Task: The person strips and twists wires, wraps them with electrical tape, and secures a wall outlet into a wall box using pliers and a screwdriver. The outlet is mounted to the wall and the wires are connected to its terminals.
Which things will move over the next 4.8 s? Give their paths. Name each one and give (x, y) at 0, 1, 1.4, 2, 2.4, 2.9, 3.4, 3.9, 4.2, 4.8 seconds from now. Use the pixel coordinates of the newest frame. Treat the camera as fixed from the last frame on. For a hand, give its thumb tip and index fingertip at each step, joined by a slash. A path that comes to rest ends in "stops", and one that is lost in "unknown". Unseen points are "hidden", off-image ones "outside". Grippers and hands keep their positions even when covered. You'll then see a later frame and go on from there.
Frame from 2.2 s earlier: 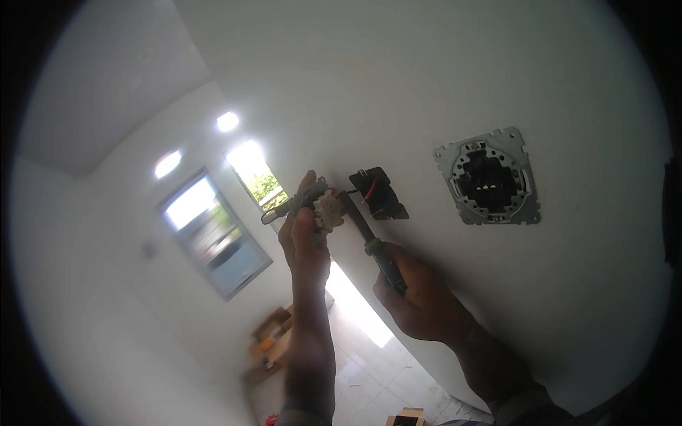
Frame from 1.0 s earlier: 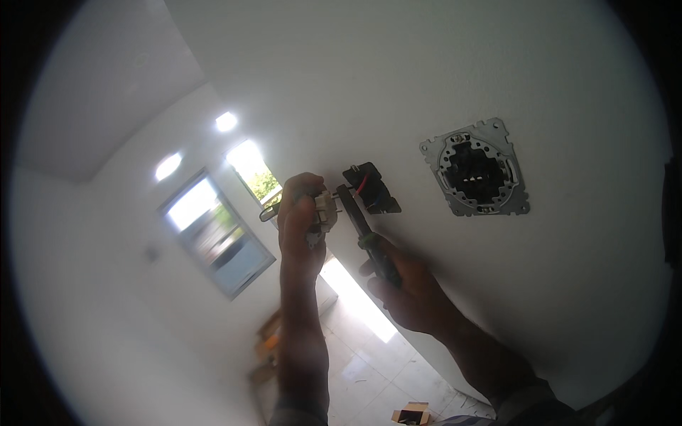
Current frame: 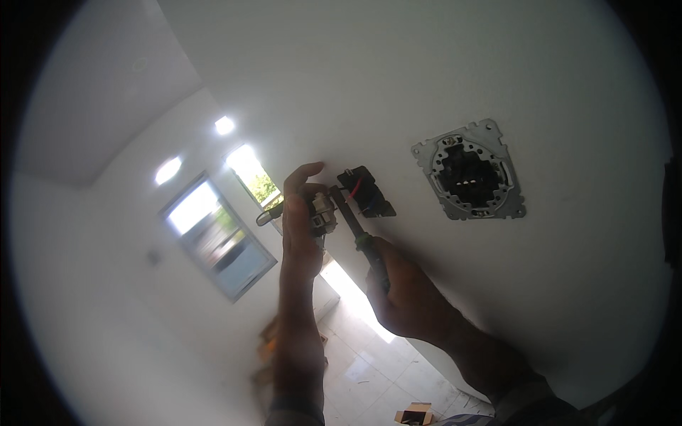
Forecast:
green-handled pliers: (363, 241) (361, 242) (362, 242) (360, 242) (365, 239) (364, 260) (370, 251) (354, 243) stops
left hand: (284, 196)/(314, 166) (280, 190)/(318, 192) (299, 196)/(314, 179) (294, 195)/(319, 167) (306, 197)/(312, 171) (295, 193)/(313, 175) (291, 192)/(313, 177) (288, 190)/(316, 187) (288, 193)/(317, 193) (294, 194)/(312, 182)
right hand: (373, 272)/(364, 247) (365, 285)/(366, 249) (367, 284)/(368, 249) (370, 285)/(372, 242) (367, 281)/(367, 246) (371, 296)/(356, 275) (374, 290)/(358, 260) (348, 279)/(359, 237) (340, 276)/(359, 231) (342, 276)/(362, 230)

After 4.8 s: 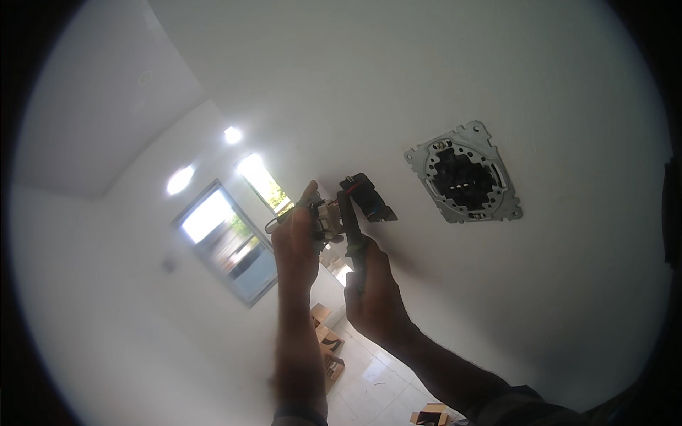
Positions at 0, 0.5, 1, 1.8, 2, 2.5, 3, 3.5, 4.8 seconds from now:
green-handled pliers: (356, 246) (359, 246) (366, 248) (370, 244) (374, 245) (396, 271) (383, 265) stops
left hand: (296, 204)/(315, 190) (305, 208)/(309, 179) (304, 210)/(306, 176) (299, 199)/(320, 179) (298, 194)/(325, 175) (288, 199)/(318, 177) (294, 203)/(323, 194) (308, 210)/(318, 197) (292, 208)/(309, 193)
right hand: (348, 282)/(367, 235) (351, 285)/(366, 239) (370, 290)/(372, 242) (377, 289)/(376, 240) (381, 287)/(381, 241) (399, 311)/(391, 280) (383, 300)/(379, 269) (386, 302)/(387, 263) (390, 300)/(390, 260)

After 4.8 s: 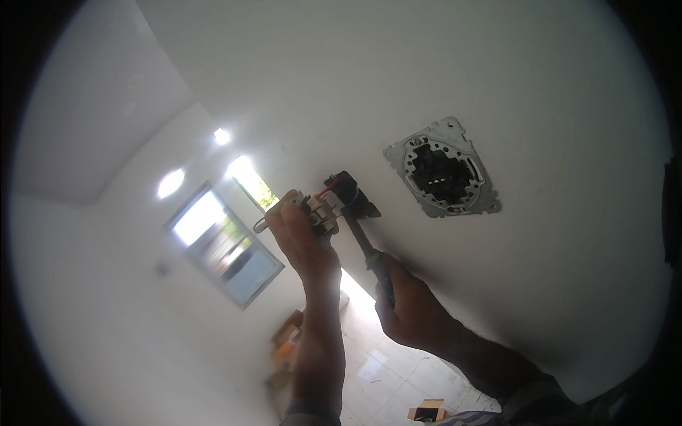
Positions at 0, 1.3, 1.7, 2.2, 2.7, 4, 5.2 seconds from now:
green-handled pliers: (373, 259) (464, 409) outside hidden hidden hidden hidden
wall outlet with gray metal frame: (319, 215) (319, 211) (319, 211) (319, 211) (319, 211) (319, 211) (385, 210)
left hand: (279, 207)/(296, 192) (328, 280)/(337, 250) (459, 414)/(463, 410) outside outside (358, 267)/(369, 240) (407, 229)/(423, 199)
right hand: (379, 296)/(378, 256) (457, 425)/(465, 414) outside unknown

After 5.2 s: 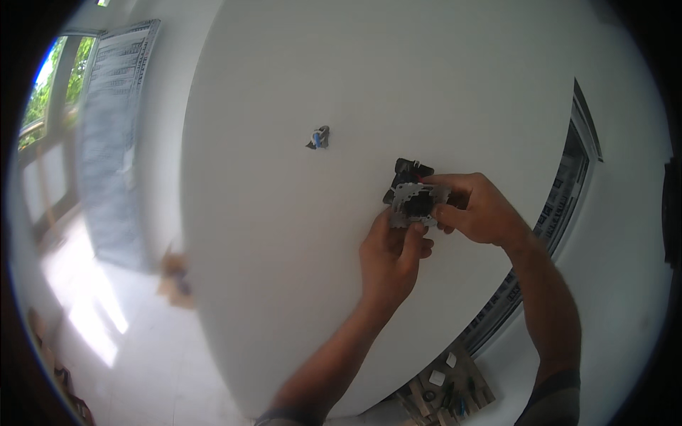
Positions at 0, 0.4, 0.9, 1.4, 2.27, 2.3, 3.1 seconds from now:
wall outlet with gray metal frame: (418, 204) (426, 209) (436, 203) (448, 181) (436, 195) (434, 192) (459, 177)
left hand: (416, 223)/(408, 208) (419, 222)/(412, 205) (430, 220)/(412, 190) (445, 209)/(431, 181) (435, 211)/(433, 202) (432, 209)/(431, 199) (449, 220)/(437, 183)
right hand: (433, 206)/(423, 187) (444, 211)/(425, 179) (454, 209)/(427, 175) (472, 191)/(440, 163) (467, 203)/(440, 187) (463, 200)/(439, 183) (476, 192)/(459, 179)

